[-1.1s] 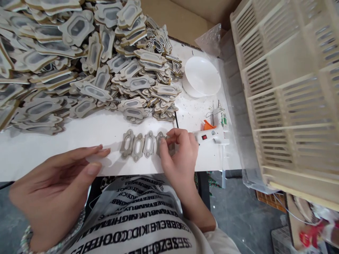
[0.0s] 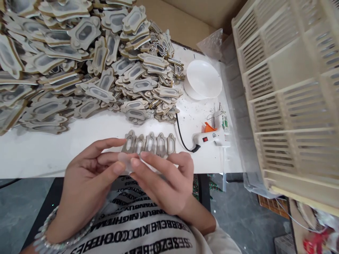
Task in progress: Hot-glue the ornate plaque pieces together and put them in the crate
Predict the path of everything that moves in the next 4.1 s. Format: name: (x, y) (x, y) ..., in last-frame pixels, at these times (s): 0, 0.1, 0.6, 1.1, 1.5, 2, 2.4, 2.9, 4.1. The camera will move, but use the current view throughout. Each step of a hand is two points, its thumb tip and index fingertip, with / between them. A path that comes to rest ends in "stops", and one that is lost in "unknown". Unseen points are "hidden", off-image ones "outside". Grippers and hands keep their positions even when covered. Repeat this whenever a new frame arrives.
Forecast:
left hand: (128, 159)/(122, 142) (130, 161)/(123, 147) (119, 155)/(114, 149) unknown

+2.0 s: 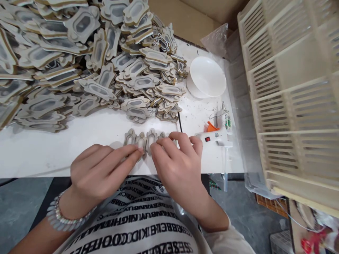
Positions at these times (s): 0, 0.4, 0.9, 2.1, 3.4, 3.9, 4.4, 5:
ornate grey plaque piece: (162, 136) (162, 136) hidden hidden hidden (165, 144) stops
right hand: (154, 147)/(155, 157) (151, 148)/(152, 150) (160, 147)/(150, 140) (153, 150)/(152, 141) (162, 152)/(155, 147) (168, 155)/(161, 150) (166, 160)/(157, 156) (167, 162)/(159, 156)

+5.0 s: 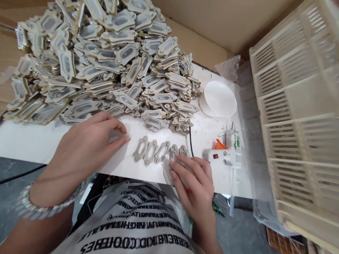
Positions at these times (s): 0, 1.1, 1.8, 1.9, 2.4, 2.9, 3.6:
left hand: (126, 135)/(121, 136) (117, 133)/(114, 134) (135, 150)/(144, 156) (137, 150)/(145, 157) (137, 152)/(145, 156) (130, 152)/(148, 150) (134, 156)/(141, 147)
right hand: (176, 171)/(169, 164) (180, 172)/(173, 165) (186, 171)/(178, 166) (185, 172)/(178, 166) (189, 172)/(181, 166) (221, 169)/(224, 161) (226, 178)/(222, 171)

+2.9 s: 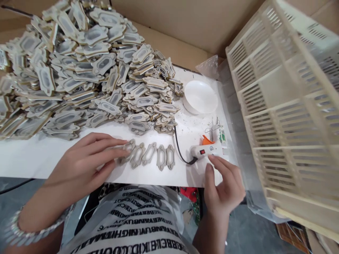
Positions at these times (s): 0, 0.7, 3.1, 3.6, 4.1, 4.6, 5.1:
white hot glue gun: (213, 149) (213, 149) (213, 149) (226, 143) (253, 136) (256, 129) (252, 134)
left hand: (114, 158)/(132, 155) (121, 162)/(127, 152) (196, 157)/(208, 137) (199, 148)/(211, 141) (222, 146)/(216, 152) (176, 153)/(178, 135) (145, 164)/(158, 140)
right hand: (207, 165)/(206, 157) (212, 174)/(207, 167) unknown

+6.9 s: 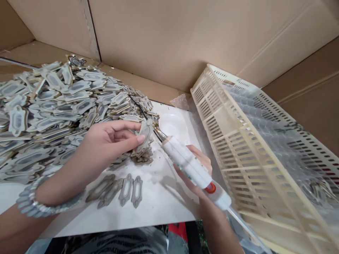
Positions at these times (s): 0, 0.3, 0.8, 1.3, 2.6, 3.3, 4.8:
white hot glue gun: (190, 167) (182, 170) (179, 170) (180, 169) (174, 178) (172, 173) (185, 159)
ornate grey plaque piece: (145, 133) (138, 131) (136, 133) (135, 133) (131, 126) (132, 129) (131, 125)
left hand: (145, 137)/(140, 129) (141, 137)/(137, 130) (143, 140)/(139, 134) (142, 140)/(138, 135) (137, 133)/(134, 132) (139, 135)/(135, 133) (133, 129)/(131, 124)
right hand: (175, 164)/(170, 159) (173, 160)/(167, 161) (173, 160)/(166, 163) (174, 161)/(166, 163) (171, 165)/(164, 169) (168, 170)/(165, 174) (176, 160)/(176, 162)

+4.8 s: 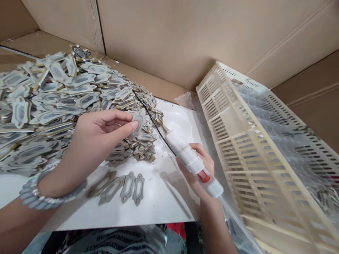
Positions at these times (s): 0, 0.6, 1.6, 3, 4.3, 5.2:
white hot glue gun: (190, 159) (204, 148) (204, 145) (197, 160) (176, 165) (176, 168)
ornate grey plaque piece: (138, 122) (146, 133) hidden hidden hidden hidden
ornate grey plaque piece: (138, 189) (138, 189) (151, 181) (148, 132) (146, 133) (139, 122)
left hand: (138, 125)/(136, 120) (144, 130)/(149, 130) (143, 184)/(154, 174) (147, 133)/(142, 126) (147, 134)/(142, 127) (139, 124)/(136, 115)
right hand: (179, 159)/(179, 162) (186, 149)/(187, 151) (185, 150)/(183, 147) (175, 160)/(179, 159) (172, 162)/(167, 165) (173, 167)/(167, 167)

